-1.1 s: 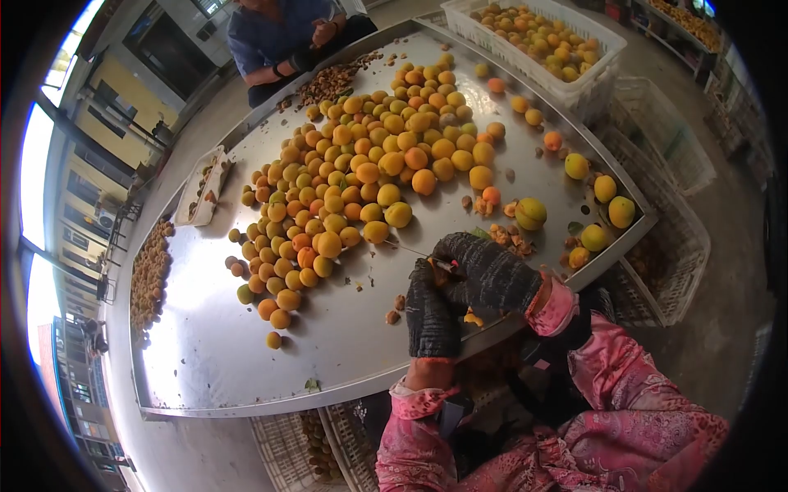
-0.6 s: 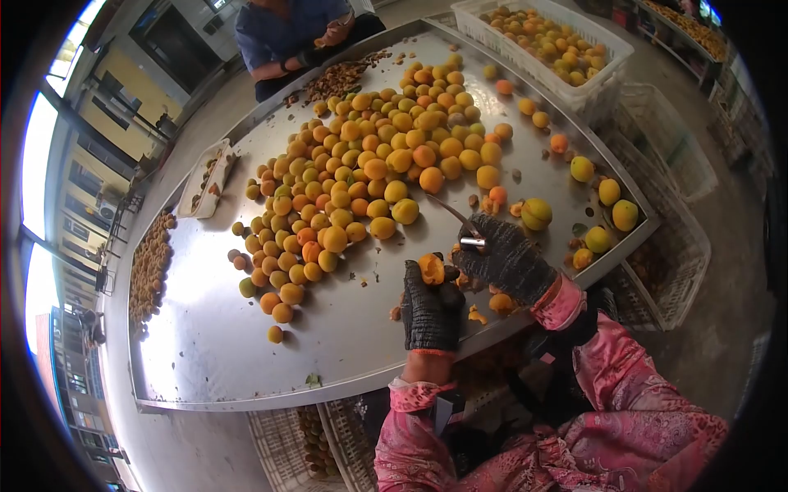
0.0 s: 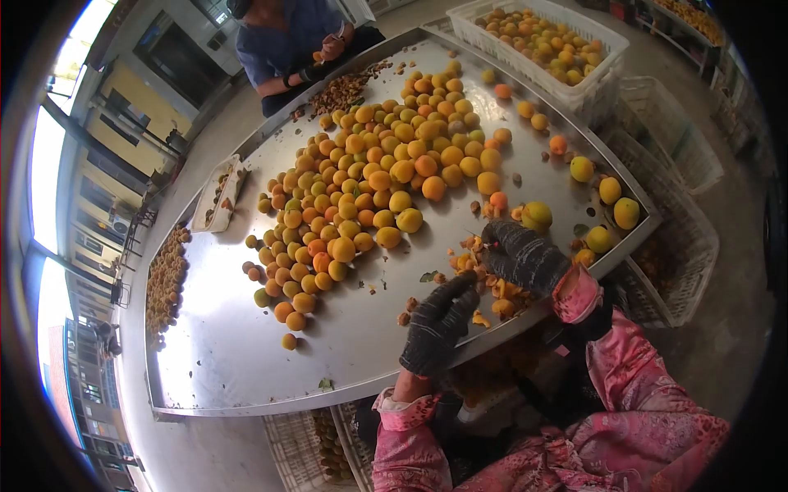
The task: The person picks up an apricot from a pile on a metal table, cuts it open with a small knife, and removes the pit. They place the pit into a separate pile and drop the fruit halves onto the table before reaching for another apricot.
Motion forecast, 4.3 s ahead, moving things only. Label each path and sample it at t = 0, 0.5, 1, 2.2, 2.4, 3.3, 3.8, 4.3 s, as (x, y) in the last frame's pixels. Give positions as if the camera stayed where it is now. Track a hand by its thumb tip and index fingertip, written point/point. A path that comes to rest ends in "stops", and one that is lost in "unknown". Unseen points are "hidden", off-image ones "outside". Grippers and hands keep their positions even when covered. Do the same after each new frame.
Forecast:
small knife: (485, 247) (491, 234) (491, 199) (411, 263) (414, 265) (426, 259) stops
yellow-orange apricot: (388, 237) (383, 236) (395, 243) (407, 273) (411, 275) (411, 265) stops
left hand: (471, 297)/(468, 280) (401, 239)/(370, 230) (411, 248)/(393, 224) (394, 290)/(406, 252) (400, 290)/(415, 256) (407, 272)/(414, 257) (400, 270)/(410, 258) (400, 268)/(409, 261)
right hand: (488, 257)/(486, 236) (500, 249)/(502, 234) (490, 233)/(488, 204) (455, 300)/(431, 281) stops

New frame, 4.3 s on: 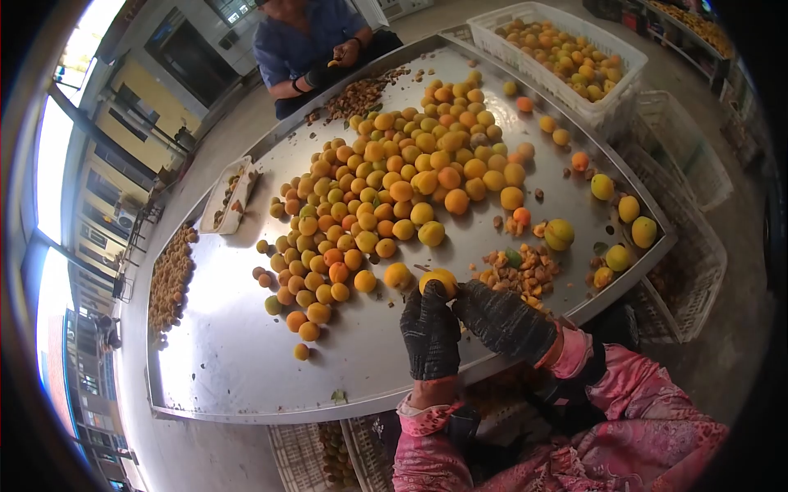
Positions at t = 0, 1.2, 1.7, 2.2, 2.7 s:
small knife: (453, 282) (453, 288) (455, 292) (454, 284) (467, 261)
yellow-orange apricot: (437, 285) (432, 278) (436, 281) (444, 285) (458, 296)
left hand: (429, 285)/(436, 277) (422, 284)/(446, 286) (425, 282)/(448, 285) (451, 287)/(449, 284) (465, 296)/(464, 289)
right hand: (476, 321)/(456, 303) (463, 316)/(458, 286) (472, 318)/(457, 299) (480, 322)/(463, 307) (474, 314)/(462, 274)

